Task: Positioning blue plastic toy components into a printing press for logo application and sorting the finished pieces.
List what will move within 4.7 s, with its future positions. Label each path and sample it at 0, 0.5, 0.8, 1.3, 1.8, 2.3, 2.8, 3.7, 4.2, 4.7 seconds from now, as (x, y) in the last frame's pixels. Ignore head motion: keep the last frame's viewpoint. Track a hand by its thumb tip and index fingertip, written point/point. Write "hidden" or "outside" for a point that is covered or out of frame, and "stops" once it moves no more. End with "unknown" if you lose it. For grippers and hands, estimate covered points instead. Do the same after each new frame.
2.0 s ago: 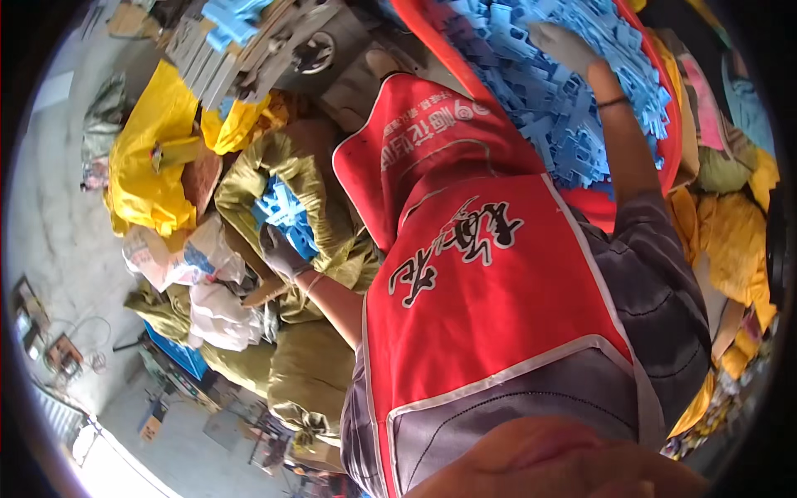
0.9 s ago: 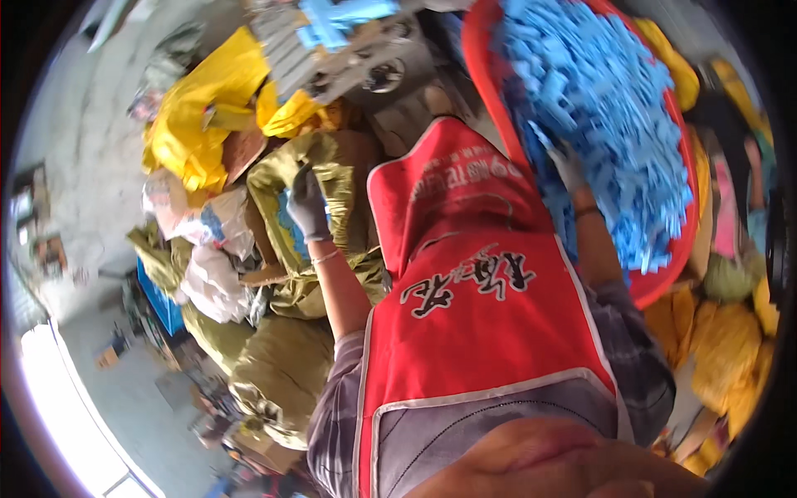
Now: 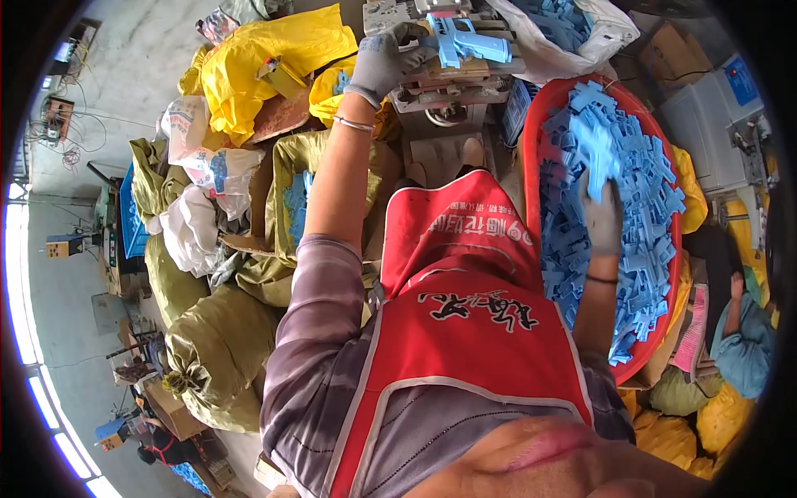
blue plastic toy gun shell: (463, 42) (323, 122) (314, 170) (308, 176) hidden hidden hidden hidden hidden hidden
blue plastic toy gun shell: (598, 152) (454, 40) (462, 46) (454, 58) (461, 48) stops
left hand: (430, 54)/(420, 33) (309, 146)/(301, 143) (304, 188)/(298, 188) (300, 197)/(297, 196) (302, 182)/(301, 177) (308, 191)/(306, 183) (310, 181)/(309, 175) (337, 168)/(337, 160) (337, 178)/(341, 170) (354, 176)/(354, 165)
right hand: (586, 184)/(595, 172) (486, 55)/(470, 28) (499, 61)/(478, 33) (496, 62)/(474, 39) (748, 298)/(751, 265) unknown

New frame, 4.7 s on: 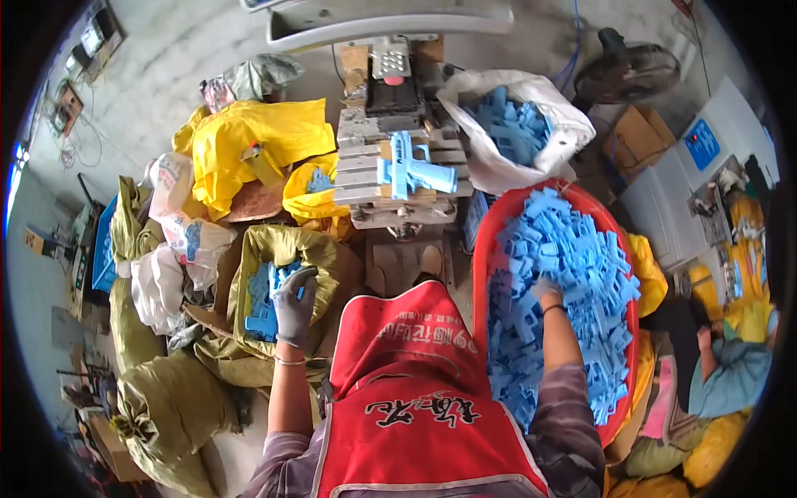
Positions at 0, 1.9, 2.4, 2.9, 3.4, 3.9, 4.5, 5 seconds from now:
blue plastic toy gun shell: (413, 169) (347, 156) (266, 264) hidden hidden hidden hidden hidden
blue plastic toy gun shell: hidden (447, 162) (412, 169) stops
open olive green woven sack: (284, 289) (284, 289) (284, 289) (286, 294) (272, 290) (264, 286) (279, 297) (288, 290)
left hand: (310, 281)/(312, 270) (337, 182)/(330, 168) (259, 283)/(248, 277) (258, 325)/(248, 318) (229, 338)/(228, 332) (217, 337)/(214, 331) (245, 361)/(246, 360) (292, 362)/(293, 361)
right hand: (531, 286)/(538, 284) (472, 193)/(471, 162) (453, 207)/(447, 176) (420, 315)/(417, 303) (323, 333)/(305, 320) (327, 338)/(314, 323) (371, 352)/(364, 338) (585, 430)/(593, 423)

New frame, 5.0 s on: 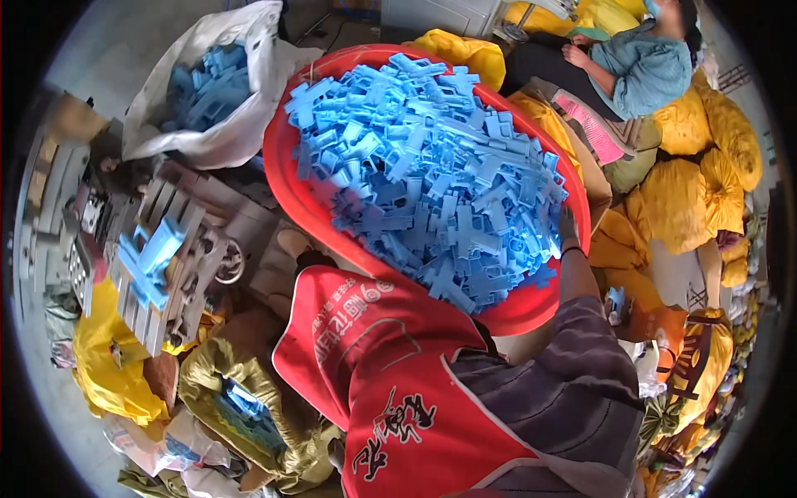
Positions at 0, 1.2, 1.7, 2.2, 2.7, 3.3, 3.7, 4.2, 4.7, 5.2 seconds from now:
blue plastic toy gun shell: hidden hidden hidden hidden hidden hidden (461, 172) (574, 140) (563, 125) (572, 142)
left hand: (320, 428)/(320, 427) (309, 404)/(306, 399) (298, 397)/(297, 390) (296, 393)/(294, 387) (233, 407)/(223, 395) outside (304, 336)/(296, 320) (313, 345)/(307, 338) (316, 349)/(312, 344) (294, 345)/(293, 340)
right hand: (556, 212)/(555, 200) (359, 187)/(358, 159) (433, 188)/(426, 163) (458, 196)/(447, 176) (457, 172)/(458, 153) (445, 222)/(451, 197) (471, 205)/(475, 190) (576, 150)/(568, 147) (567, 142)/(559, 138) (565, 149)/(560, 145)

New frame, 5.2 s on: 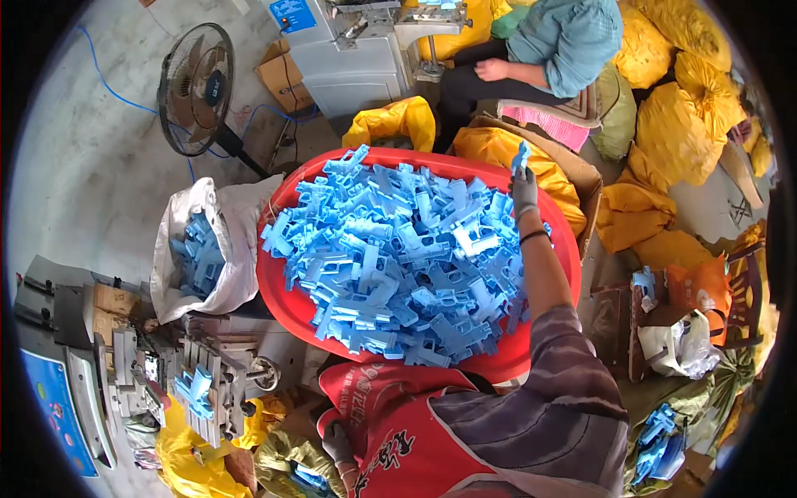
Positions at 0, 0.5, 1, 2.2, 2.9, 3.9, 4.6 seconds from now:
blue plastic toy gun shell: (521, 157) (375, 262) (313, 303) (314, 316) (315, 317) (313, 318) (252, 311)
left hand: (336, 425)/(336, 421) (339, 427)/(338, 425) (283, 444)/(278, 440) (267, 451)/(264, 450) (270, 453)/(265, 448) (258, 454)/(251, 450) (209, 406)/(194, 400)
right hand: (516, 168)/(513, 166) (394, 281)/(390, 267) (338, 313)/(332, 302) (341, 326)/(337, 314) (340, 329)/(336, 319) (343, 326)/(335, 315) (285, 320)/(273, 303)

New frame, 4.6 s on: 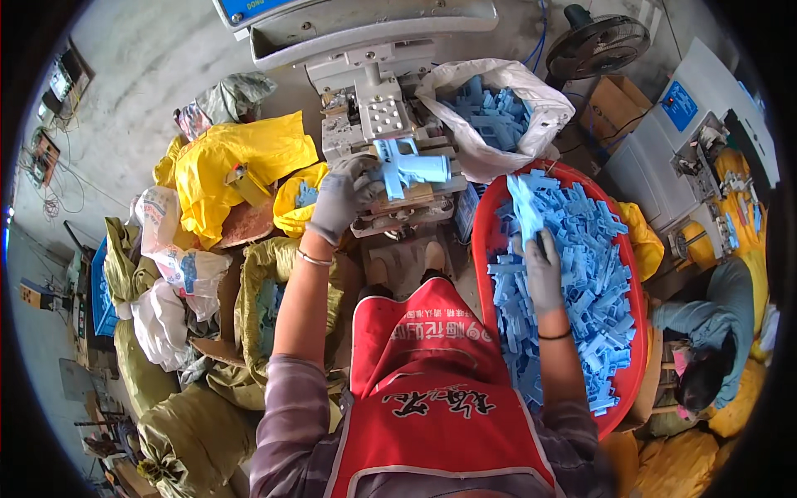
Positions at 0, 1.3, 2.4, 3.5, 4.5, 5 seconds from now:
blue plastic toy gun shell: (527, 209) (410, 175) (410, 175) (274, 279) hidden hidden
blue plastic toy gun shell: hidden hidden (543, 263) (408, 172) stops
blue plastic toy gun shell: hidden hidden hidden hidden (560, 295) (547, 271)
left hand: (378, 186)/(373, 165) (268, 318)/(262, 312) (360, 199)/(356, 175) (265, 301)/(256, 295) (310, 255)/(308, 244) (354, 196)/(350, 178)
right hand: (525, 242)/(527, 222) (550, 312)/(549, 295) (547, 290)/(541, 277) (449, 194)/(442, 160) (566, 307)/(558, 301) (558, 292)/(546, 284)

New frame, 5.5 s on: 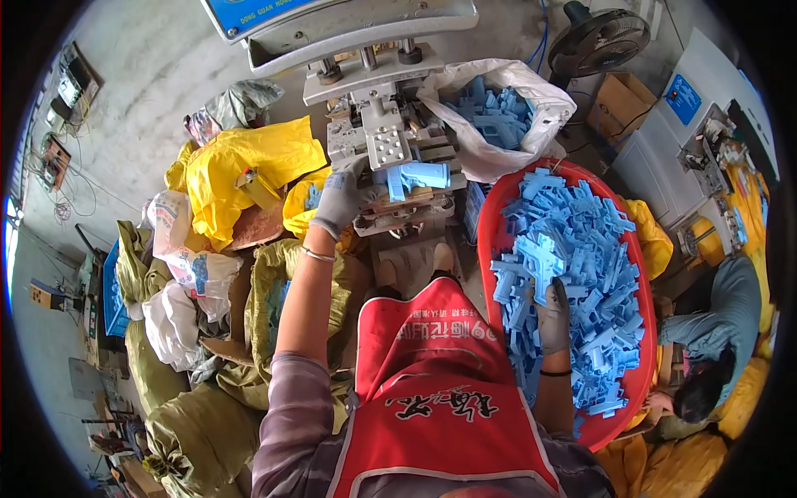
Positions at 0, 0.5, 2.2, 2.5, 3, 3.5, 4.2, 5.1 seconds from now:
blue plastic toy gun shell: (413, 178) (337, 198) hidden hidden hidden hidden hidden hidden
blue plastic toy gun shell: (542, 261) (440, 164) (411, 174) (411, 174) (411, 174) (330, 203) hidden hidden
blue plastic toy gun shell: hidden hidden hidden (562, 283) (548, 262) (454, 169) (401, 169) (401, 169)
left hand: (383, 189)/(375, 161) (324, 227)/(309, 208) (332, 278)/(332, 271) (327, 226)/(323, 211) (382, 189)/(372, 162) (319, 232)/(306, 214) (312, 289)/(312, 280) (327, 291)/(326, 282)
right hand: (549, 286)/(539, 277) (469, 192)/(467, 163) (515, 313)/(534, 288) (553, 310)/(572, 290) (544, 304)/(552, 279) (474, 203)/(469, 167) (499, 223)/(496, 204) (519, 324)/(535, 298)

